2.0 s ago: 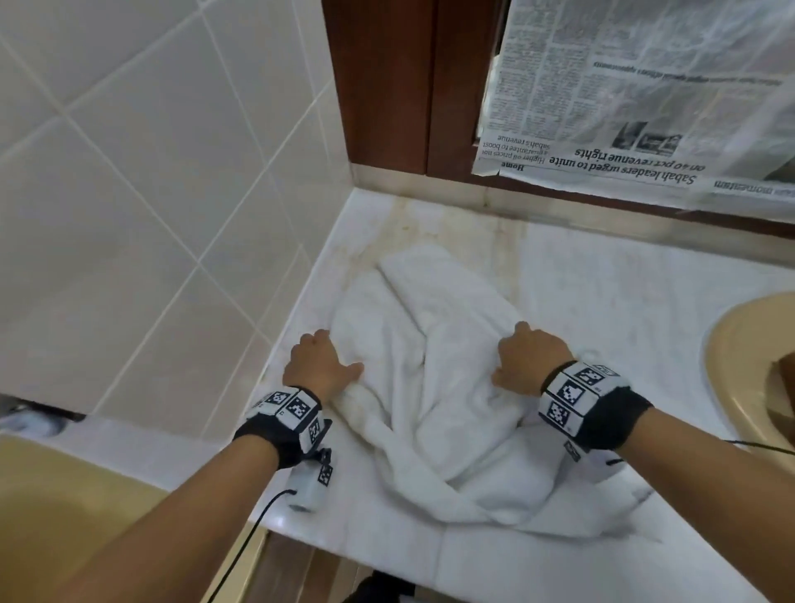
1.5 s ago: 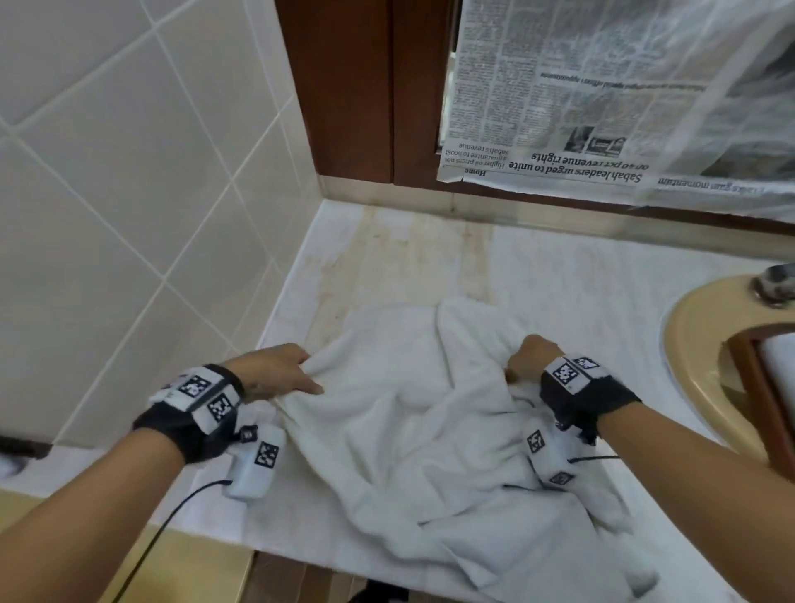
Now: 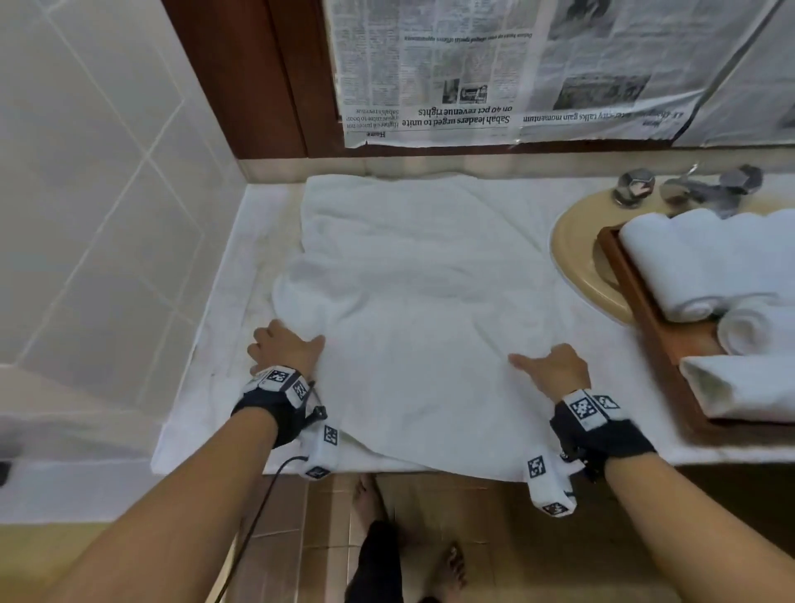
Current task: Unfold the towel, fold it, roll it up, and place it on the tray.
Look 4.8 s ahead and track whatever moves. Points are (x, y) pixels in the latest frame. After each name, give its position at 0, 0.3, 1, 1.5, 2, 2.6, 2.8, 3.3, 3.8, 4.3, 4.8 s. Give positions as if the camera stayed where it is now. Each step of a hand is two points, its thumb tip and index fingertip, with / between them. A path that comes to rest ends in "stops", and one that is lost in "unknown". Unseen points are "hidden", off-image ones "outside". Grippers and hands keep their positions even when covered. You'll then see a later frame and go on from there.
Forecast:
white towel: (422, 321) (432, 336) (433, 342) (427, 341) (418, 335) (414, 288) (409, 293) (415, 300) (424, 313) (420, 314) (424, 309)
left hand: (323, 340)/(277, 331) (314, 396)/(304, 384) (309, 414)/(301, 396) (287, 415)/(260, 426) (310, 315)/(286, 318) (300, 174)/(299, 175) (325, 199)/(299, 178) (361, 235)/(349, 210) (305, 319)/(271, 300) (267, 378)/(249, 355) (468, 302)/(459, 299)
right hand: (513, 358)/(549, 361) (552, 395)/(562, 387) (552, 377)/(562, 377) (562, 378)/(574, 374) (534, 299)/(548, 302) (530, 173)/(537, 190) (492, 199)/(510, 182) (472, 236)/(487, 214) (505, 306)/(522, 278) (519, 363)/(534, 329) (537, 258)/(549, 268)

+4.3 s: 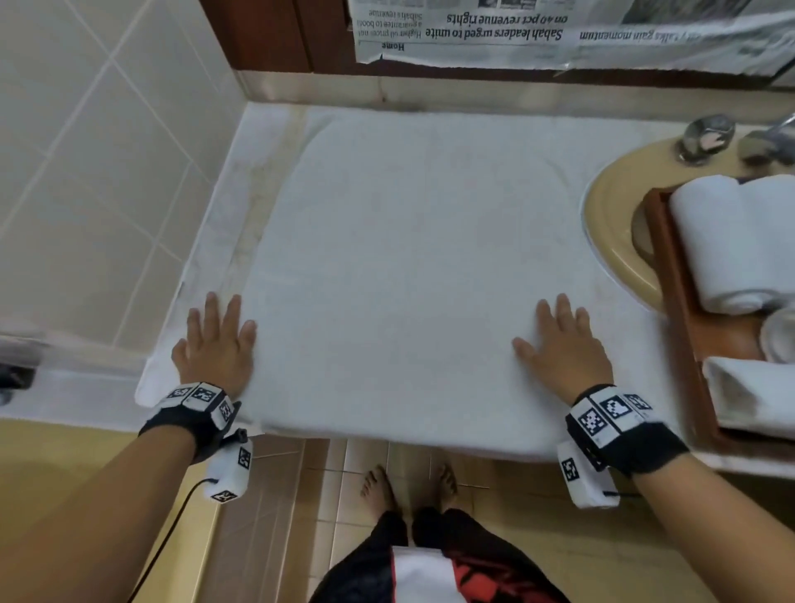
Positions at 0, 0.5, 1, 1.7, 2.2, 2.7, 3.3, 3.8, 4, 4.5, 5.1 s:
white towel: (416, 274) (421, 268) (428, 254) (386, 252) (353, 286) (378, 258) (366, 251) (380, 265) (383, 275) (369, 284) (402, 273)
left hand: (251, 324)/(236, 298) (471, 267)/(463, 260) (597, 275)/(561, 265) (518, 195)/(523, 200) (277, 253)/(280, 270) (314, 157)/(304, 177) (313, 137)/(298, 143) (342, 183)/(320, 157) (352, 253)/(324, 235) (413, 320)/(386, 329) (337, 313)/(345, 332)
right hand: (519, 337)/(544, 301) (562, 220)/(574, 233) (558, 174)/(578, 170) (544, 102)/(549, 104) (349, 203)/(358, 194) (421, 127)/(423, 113) (380, 158)/(387, 136) (400, 181)/(408, 150) (382, 218)/(393, 186) (398, 270)/(422, 225) (453, 232)/(464, 187)

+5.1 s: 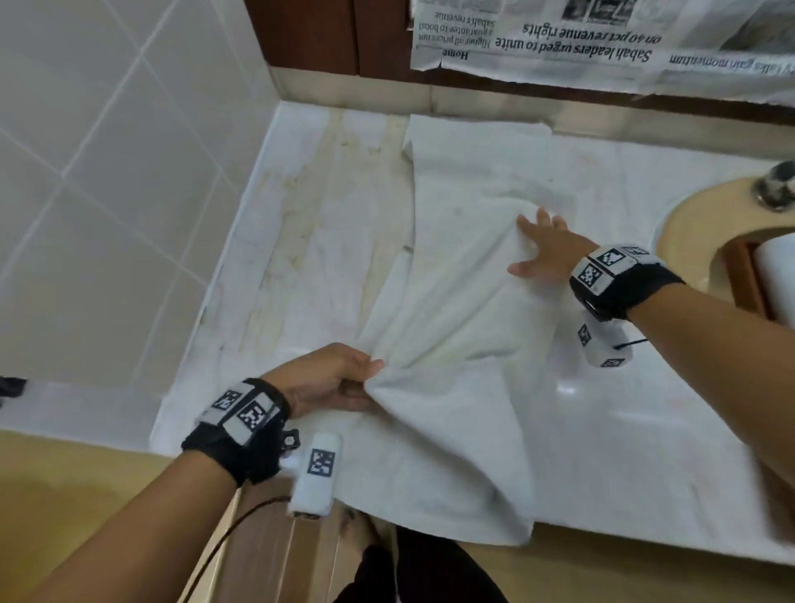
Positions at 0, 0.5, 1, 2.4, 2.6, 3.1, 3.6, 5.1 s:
white towel: (460, 317) (421, 345) (422, 329) (449, 309) (444, 314) (452, 314) (453, 317) (477, 280)
left hand: (391, 366)/(397, 387) (329, 470)/(300, 451) (325, 372)/(291, 387) (316, 476)/(320, 473) (321, 396)/(288, 400) (381, 302)/(370, 306) (387, 287)/(376, 277) (474, 313)/(486, 275)
right hand: (510, 268)/(522, 217) (453, 315)/(478, 275) (430, 277)/(440, 240) (444, 226)/(450, 188) (442, 237)/(456, 199) (464, 286)/(491, 247) (461, 288)/(490, 248) (500, 361)/(529, 316)

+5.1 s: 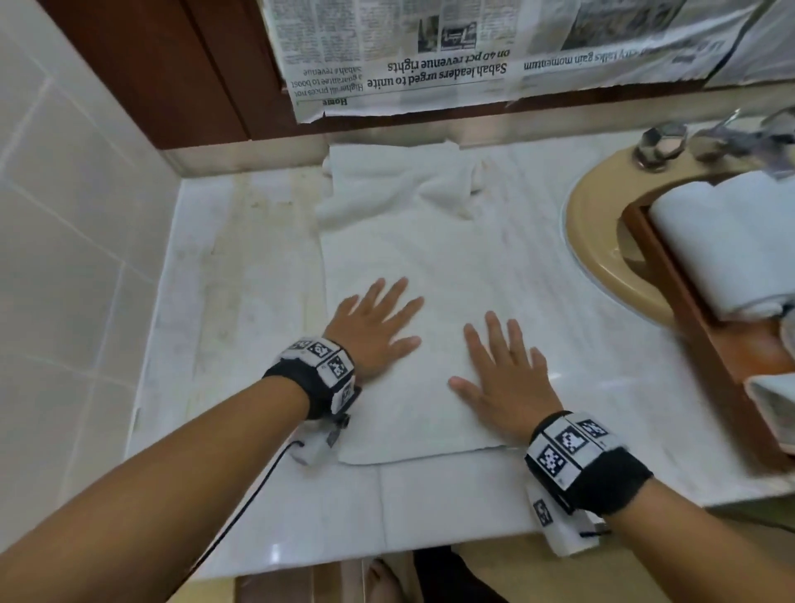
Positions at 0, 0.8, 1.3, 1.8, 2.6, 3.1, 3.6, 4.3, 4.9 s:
white towel: (410, 305) (407, 330) (406, 327) (413, 336) (415, 330) (410, 326) (414, 320) (416, 323) (420, 328)
left hand: (416, 338)/(419, 297) (370, 410)/(350, 361) (418, 467)/(421, 408) (347, 444)/(350, 431) (353, 459)/(346, 454) (362, 458)/(362, 447) (363, 415)/(365, 406) (416, 418)/(414, 414) (427, 418)/(423, 395)
right hand: (452, 378)/(469, 326) (495, 426)/(520, 392) (506, 444)/(491, 432) (532, 446)/(520, 441) (505, 441)/(509, 437) (469, 460)/(476, 438) (491, 410)/(485, 391) (458, 408)/(450, 388) (465, 413)/(440, 403)

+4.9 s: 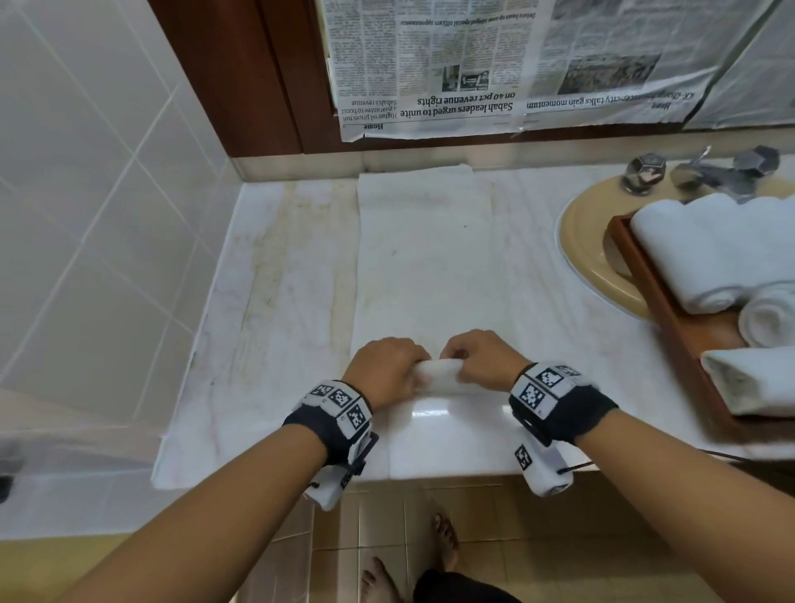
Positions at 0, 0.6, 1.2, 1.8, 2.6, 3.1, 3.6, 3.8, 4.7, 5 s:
white towel: (429, 298) (429, 297) (432, 306) (430, 297) (428, 257) (436, 230) (433, 235) (437, 251) outside outside
left hand: (429, 371)/(428, 355) (434, 377)/(430, 350) (445, 375)/(438, 345) (436, 352)/(432, 312) (426, 237)/(425, 236) (427, 210)/(431, 197) (414, 189)/(407, 193) (412, 200)/(400, 201) (781, 290)/(771, 256) (774, 284)/(759, 265)
right hand: (461, 370)/(441, 362) (457, 366)/(448, 352) (444, 366)/(444, 344) (439, 323)/(450, 294) (446, 270)/(443, 242) (438, 266)/(450, 218) (426, 226)/(449, 228) (432, 255)/(465, 238) outside outside

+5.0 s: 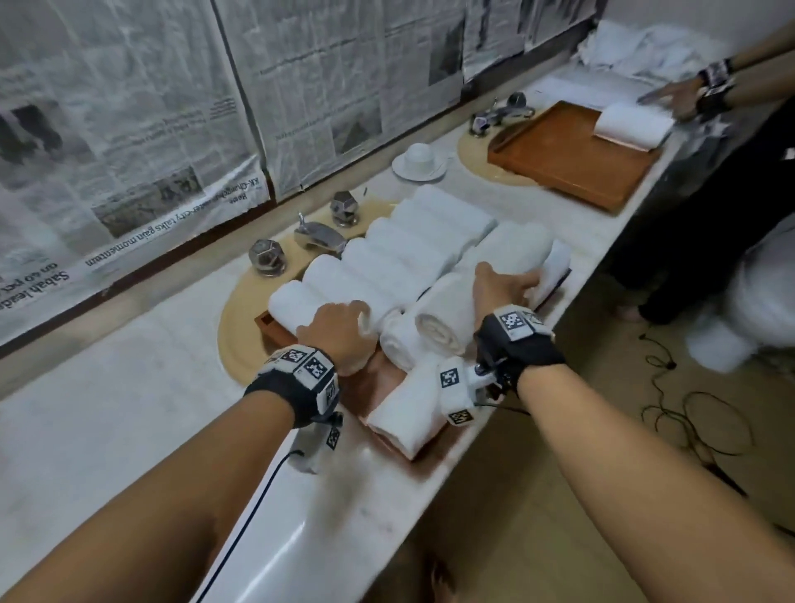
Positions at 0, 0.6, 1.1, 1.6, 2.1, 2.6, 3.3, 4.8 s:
white towel: (482, 283) (484, 279) (474, 274) (469, 291) (469, 291) (497, 305) (480, 354) outside
wooden tray of rolled towels: (416, 311) (416, 311) (416, 311) (416, 328) (412, 335) (419, 351) (389, 422) outside
left hand: (375, 327)/(365, 310) (455, 333)/(448, 274) (454, 329)/(441, 280) (406, 232)/(381, 232) (378, 266)/(323, 265) (380, 304)/(360, 306) (352, 437)/(305, 458) outside
right hand: (483, 264)/(532, 275) (528, 293)/(547, 313) (514, 239)/(527, 237) (529, 282)/(534, 309) (503, 295)/(503, 327) (529, 310)/(522, 331) (519, 351)/(509, 356) outside

